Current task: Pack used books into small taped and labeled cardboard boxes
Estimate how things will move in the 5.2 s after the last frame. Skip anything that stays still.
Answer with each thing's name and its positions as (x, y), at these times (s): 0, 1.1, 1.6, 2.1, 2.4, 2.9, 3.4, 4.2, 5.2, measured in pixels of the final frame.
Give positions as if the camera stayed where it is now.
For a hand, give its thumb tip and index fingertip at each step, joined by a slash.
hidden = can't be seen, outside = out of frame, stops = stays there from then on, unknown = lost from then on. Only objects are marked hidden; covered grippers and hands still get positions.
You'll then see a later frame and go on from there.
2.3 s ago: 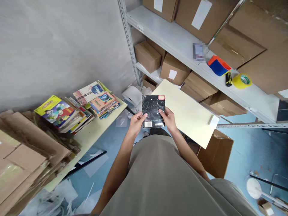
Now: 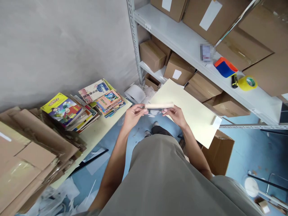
black 365 book: (158, 107) (164, 107) (152, 103) (143, 111) (156, 104) (168, 93) (170, 90) stops
small cardboard box with white label: (25, 162) (25, 162) (25, 162) (25, 162) (25, 162) (25, 162) (25, 162) (25, 162) outside
left hand: (148, 109)/(145, 106) (171, 120)/(179, 114) (149, 105)/(144, 99) (147, 105)/(149, 107) (151, 106)/(150, 105) (162, 92)/(163, 90) (167, 89)/(166, 88) (61, 118)/(64, 118) outside

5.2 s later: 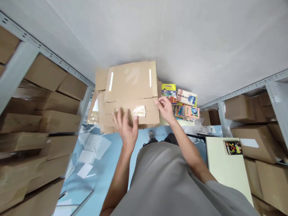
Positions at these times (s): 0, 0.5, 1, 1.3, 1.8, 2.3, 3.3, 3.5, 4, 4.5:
small cardboard box with white label: (131, 95) (151, 98) (154, 91) (205, 65) (237, 81) (251, 141) (283, 194) (282, 188) (287, 185) outside
flattened carton with two white labels: hidden (132, 98) (132, 98) (143, 100) (121, 96) (127, 90) (127, 90) (127, 90) hidden hidden
left hand: (137, 118)/(126, 109) (135, 110)/(131, 109) (154, 120)/(150, 107) (160, 125)/(169, 114) (145, 118)/(148, 109) (212, 112)/(210, 98) (271, 165)/(261, 155) (268, 160)/(258, 151) (261, 155)/(259, 149) (261, 158)/(261, 150)
right hand: (155, 100)/(158, 103) (172, 105)/(172, 109) (165, 112)/(160, 100) (197, 97)/(197, 91) (218, 109)/(211, 109) (261, 171)/(259, 170) outside (286, 215)/(282, 211) outside outside

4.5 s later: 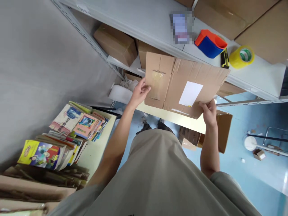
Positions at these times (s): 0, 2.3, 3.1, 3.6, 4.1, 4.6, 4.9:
small cardboard box with white label: (184, 85) (182, 104) (179, 107) (181, 104) stops
left hand: (151, 88)/(149, 77) (169, 100)/(167, 100) (177, 99)/(170, 97) (177, 97)/(171, 95) (173, 103)/(171, 97) (172, 98)/(175, 92) (173, 94)/(173, 94)
right hand: (200, 102)/(202, 98) (201, 104)/(194, 104) (198, 106)/(195, 107) (199, 103)/(196, 105) (199, 110)/(198, 104) (198, 104)/(198, 100) (199, 102)/(195, 103)

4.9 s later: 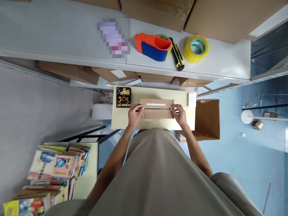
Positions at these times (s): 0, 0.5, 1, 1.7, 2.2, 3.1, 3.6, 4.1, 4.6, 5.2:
orange and blue tape dispenser: (153, 47) (153, 47) (152, 45) (146, 103) (141, 116) (144, 114) (146, 113) (146, 113) (146, 114) (167, 109)
left hand: (143, 107)/(144, 106) (141, 93)/(143, 91) (146, 69)/(149, 64) (142, 115)/(142, 114) (128, 108)/(132, 110) (137, 107)/(137, 110) (143, 106)/(143, 110) (146, 106)/(144, 105) (155, 112)/(148, 100) (152, 112)/(152, 104)
right hand: (171, 108)/(171, 107) (174, 93)/(174, 86) (148, 54)/(154, 46) (140, 109)/(146, 105) (139, 125)/(146, 115) (135, 120)/(155, 120) (141, 116)/(154, 117) (140, 117)/(154, 118) (137, 119)/(153, 117) (159, 114)/(174, 113)

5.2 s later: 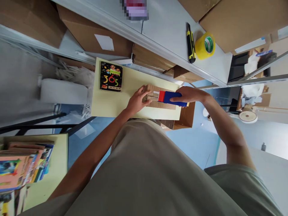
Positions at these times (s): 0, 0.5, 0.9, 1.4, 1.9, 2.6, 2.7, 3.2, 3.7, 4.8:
small cardboard box with white label: (158, 98) (160, 100) (158, 100) (157, 99) (154, 100) (157, 100) (159, 100) (167, 99) (160, 98) (158, 91)
orange and blue tape dispenser: (172, 98) (172, 98) (172, 100) (196, 102) (183, 102) (173, 102) (175, 97) (175, 30) (172, 25) (172, 25)
left hand: (151, 100)/(151, 91) (152, 110)/(153, 87) (147, 108)/(152, 87) (148, 110)/(150, 89) (146, 110)/(146, 91) (150, 111)/(149, 91) (157, 108)/(156, 90) (172, 58)/(184, 33) (143, 94)/(139, 91) (141, 104)/(140, 98)
right hand: (168, 101)/(178, 103) (171, 102)/(174, 102) (171, 104)/(168, 101) (194, 102)/(198, 105) (180, 104)/(183, 104) (172, 104)/(173, 105) (175, 100)/(176, 101) (177, 48)/(175, 42) (170, 87)/(173, 81) (169, 107)/(166, 103)

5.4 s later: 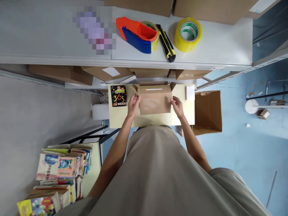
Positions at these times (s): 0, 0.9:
small cardboard box with white label: (155, 99) (157, 86)
left hand: (140, 96)/(138, 94) (136, 106)/(134, 106)
right hand: (171, 97)/(171, 97) (174, 99)/(170, 103)

